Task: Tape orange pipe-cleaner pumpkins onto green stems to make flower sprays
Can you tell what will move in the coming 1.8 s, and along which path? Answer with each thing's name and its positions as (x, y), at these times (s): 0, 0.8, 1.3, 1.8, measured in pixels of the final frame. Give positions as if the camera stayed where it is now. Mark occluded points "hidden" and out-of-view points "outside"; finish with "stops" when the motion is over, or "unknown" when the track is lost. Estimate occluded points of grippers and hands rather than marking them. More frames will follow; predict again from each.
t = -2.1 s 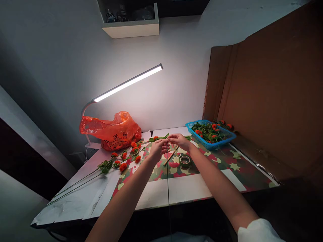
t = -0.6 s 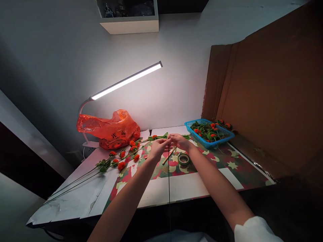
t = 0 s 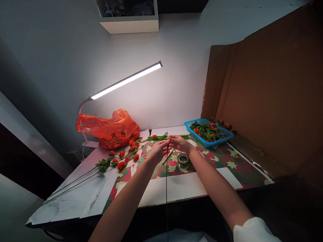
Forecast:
long thin green wire stem: (167, 188) (168, 190) (168, 194) (167, 196)

